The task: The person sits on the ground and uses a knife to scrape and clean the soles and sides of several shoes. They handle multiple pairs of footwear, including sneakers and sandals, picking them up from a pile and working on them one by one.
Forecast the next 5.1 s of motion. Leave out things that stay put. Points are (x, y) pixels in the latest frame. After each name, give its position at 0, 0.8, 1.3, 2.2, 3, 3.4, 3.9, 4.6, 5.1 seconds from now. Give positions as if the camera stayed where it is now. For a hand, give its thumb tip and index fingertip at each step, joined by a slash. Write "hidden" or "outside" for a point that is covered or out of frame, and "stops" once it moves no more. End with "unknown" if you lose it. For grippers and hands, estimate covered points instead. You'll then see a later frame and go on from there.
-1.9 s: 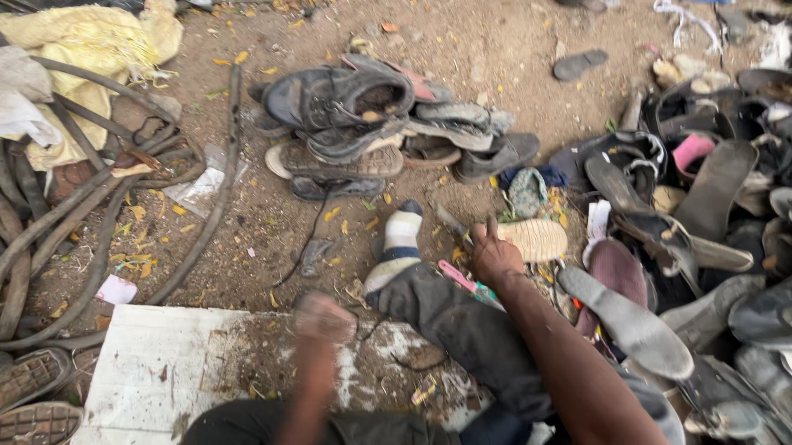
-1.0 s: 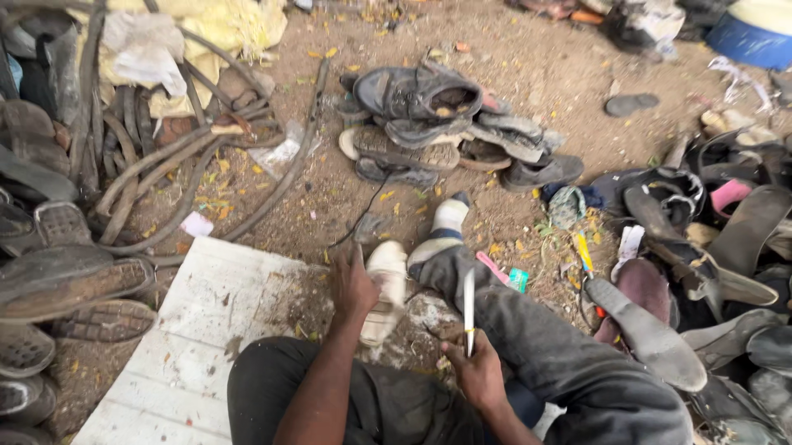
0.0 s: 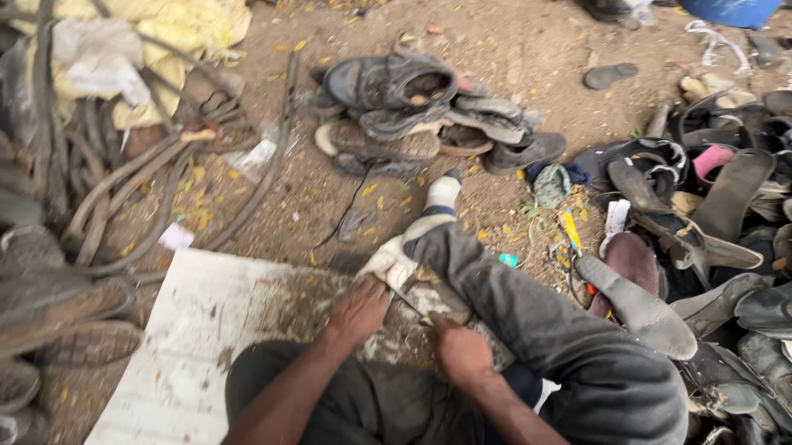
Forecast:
knife with yellow handle: (411, 305) (400, 317) (398, 330) (427, 373) (443, 341) (420, 336) hidden hidden (409, 306)
white sneaker: (387, 269) (389, 268) (391, 271) (426, 296) (406, 314) (391, 303) (394, 294) (390, 291) (388, 298)
left hand: (381, 306)/(383, 298) (380, 294)/(378, 291) (393, 304)/(392, 305) (437, 299)/(441, 296) (434, 319)/(427, 316) (414, 294)/(411, 295) (406, 284)/(404, 288) (407, 291)/(401, 286) (405, 303)/(400, 300)
right hand: (430, 338)/(433, 325) (407, 336)/(408, 314) (399, 337)/(405, 337) (424, 374)/(425, 366) (439, 350)/(444, 346) (425, 352)/(432, 336) (422, 359)/(427, 344) (434, 365)/(432, 355) (413, 327)/(414, 311)

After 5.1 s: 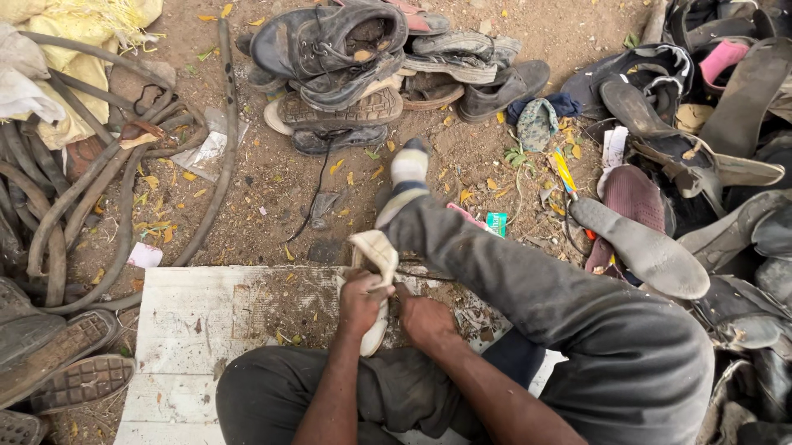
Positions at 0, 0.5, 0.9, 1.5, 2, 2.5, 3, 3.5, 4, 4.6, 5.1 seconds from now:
knife with yellow handle: (398, 289) (394, 295) (402, 311) (402, 317) (414, 341) (410, 335) (410, 336) (417, 292) (421, 291) (406, 284) (400, 287)
white sneaker: (374, 287) (363, 289) (355, 273) (372, 261) (380, 269) (373, 266) (374, 255) (322, 255) (339, 262) (344, 262) (339, 270)
tan sneaker sole with grid pattern: hidden hidden hidden hidden hidden hidden hidden hidden (337, 266) (339, 269) (335, 284)
left hand: (392, 290)/(387, 286) (366, 276)/(365, 275) (369, 257)/(366, 260) (387, 250)/(385, 253) (386, 250)/(384, 252) (381, 247)/(379, 253) (368, 234)/(372, 240) (335, 251)/(311, 253) (387, 277)/(376, 252) (384, 266)/(375, 254) (369, 243)/(355, 244)
right hand: (406, 312)/(406, 293) (411, 332)/(406, 316) (406, 324)/(414, 316) (410, 333)/(418, 336) (414, 345)/(422, 338) (407, 347)/(415, 339) (413, 361)/(423, 356) (438, 311)/(442, 314) (433, 309)/(438, 298) (407, 295)/(413, 293) (399, 295)/(404, 294)

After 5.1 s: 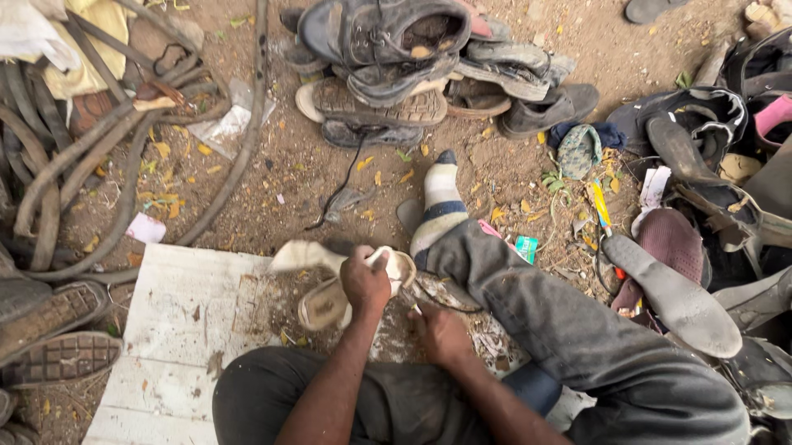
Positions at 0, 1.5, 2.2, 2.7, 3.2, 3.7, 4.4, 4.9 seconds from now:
knife with yellow handle: (415, 307) (409, 332) (402, 337) (405, 368) (398, 355) (409, 343) (424, 326) (434, 330)
white sneaker: (353, 279) (365, 306) (365, 304) (367, 310) (375, 294) (361, 304) (307, 261) hidden
tan sneaker sole with grid pattern: (346, 294) (375, 316) (380, 312) (380, 318) (387, 304) (375, 304) (373, 318) (373, 318)
left hand: (387, 256)/(373, 254) (377, 249)/(372, 252) (380, 249)/(373, 253) (383, 249)/(376, 251) (367, 239)/(362, 248) (346, 246)/(348, 267) (310, 243)/(297, 238) (505, 336)/(480, 287)
right hand: (414, 316)/(418, 314) (414, 343)/(424, 343) (408, 356)/(419, 352) (414, 380)/(415, 356) (413, 389)/(421, 382) (415, 347)/(425, 339) (441, 354)/(446, 342) (467, 361)/(472, 354)

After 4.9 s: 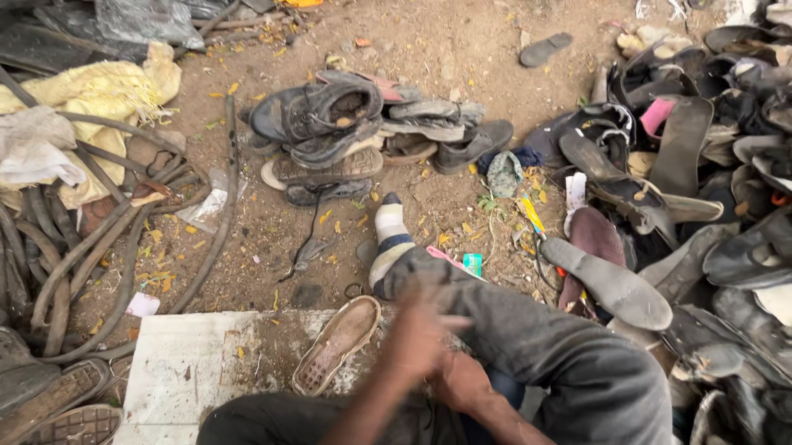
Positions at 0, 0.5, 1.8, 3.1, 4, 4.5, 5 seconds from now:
knife with yellow handle: (392, 348) (400, 349) (367, 336) (378, 341) (407, 346) (399, 345) (407, 336)
tan sneaker sole with grid pattern: (337, 345) (190, 276) hidden hidden hidden hidden hidden
dusty grey lace-up shoe: hidden hidden (285, 260) (267, 317) (354, 338) (359, 304) (362, 305)
left hand: (444, 336)/(421, 300) (263, 333)/(246, 310) (274, 252)/(255, 231) (303, 350)/(273, 348) (326, 389)/(311, 364) (357, 338)/(340, 332) (355, 340)/(344, 341)
right hand: (428, 376)/(434, 370) (409, 367)/(415, 359) (383, 362)/(389, 345) (386, 366)/(394, 350) (422, 367)/(431, 359) (414, 366)/(425, 362) (421, 358)/(428, 349)

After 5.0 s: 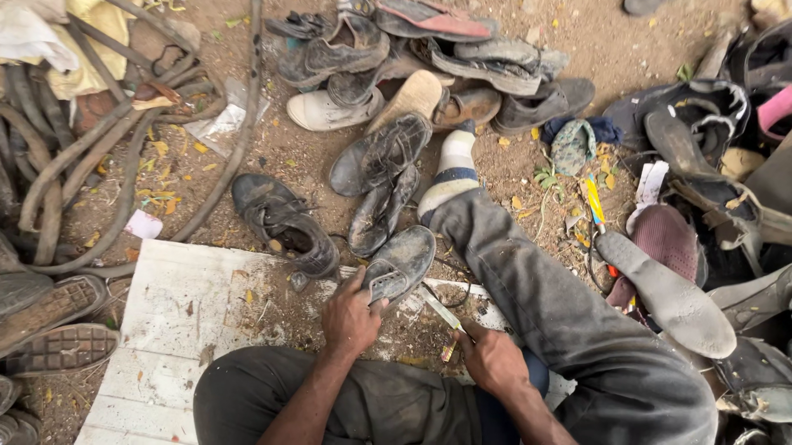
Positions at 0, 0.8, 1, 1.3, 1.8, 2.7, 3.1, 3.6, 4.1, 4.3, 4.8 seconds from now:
knife with yellow handle: (443, 310) (432, 312) (434, 313) (428, 321) (419, 329) (420, 318) (421, 313) (436, 351) (439, 339) (433, 343) (437, 354)
dusty grey lace-up shoe: (396, 268) (408, 282) (405, 272) (414, 277) (406, 264) (385, 249) (388, 252) (406, 260) (406, 255) (400, 250) (406, 243)
left hand: (385, 305)/(373, 303) (393, 316)/(379, 311) (389, 309)/(376, 302) (400, 304)/(386, 291) (406, 293)/(394, 292) (408, 275)/(379, 269) (412, 284)/(397, 286) (424, 282)/(418, 280) (428, 268)/(420, 269) (426, 263)/(422, 267) (420, 251)/(397, 238)
right hand: (458, 337)/(464, 326) (437, 320)/(441, 314) (441, 333)/(444, 315) (430, 336)/(437, 339) (433, 350)/(434, 340) (429, 354)/(432, 352) (414, 322)/(423, 326) (436, 361)/(444, 359) (439, 350)/(448, 351) (442, 362)/(449, 359) (434, 363)/(438, 358)

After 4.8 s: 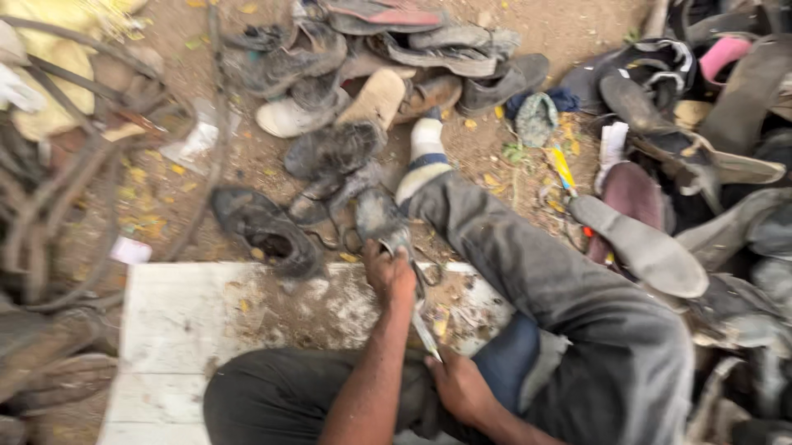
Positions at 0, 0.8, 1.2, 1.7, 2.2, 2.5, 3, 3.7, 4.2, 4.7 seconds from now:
knife with yellow handle: (427, 337) (439, 307) (431, 304) (440, 314) (443, 281) (445, 285) (441, 322) (418, 257) (416, 273) (413, 302)
dusty grey lace-up shoe: (385, 235) (391, 237) (395, 233) (390, 238) (369, 269) (364, 273) (368, 288) (371, 285) stops
left hand: (400, 240)/(376, 231) (440, 284)/(436, 275) (441, 277)/(439, 268) (430, 298)/(418, 284) (431, 266)/(417, 270) (429, 256)/(418, 262) (405, 233)/(405, 248) (402, 253)/(389, 255) stops
right hand: (425, 346)/(429, 341) (437, 320)/(443, 314) (430, 330)/(443, 330) (439, 320)/(442, 303) (450, 303)/(456, 292) (452, 306)/(459, 296) (449, 332)/(457, 326) (425, 273)/(430, 271) (418, 290)/(428, 290) (416, 320)/(424, 304)

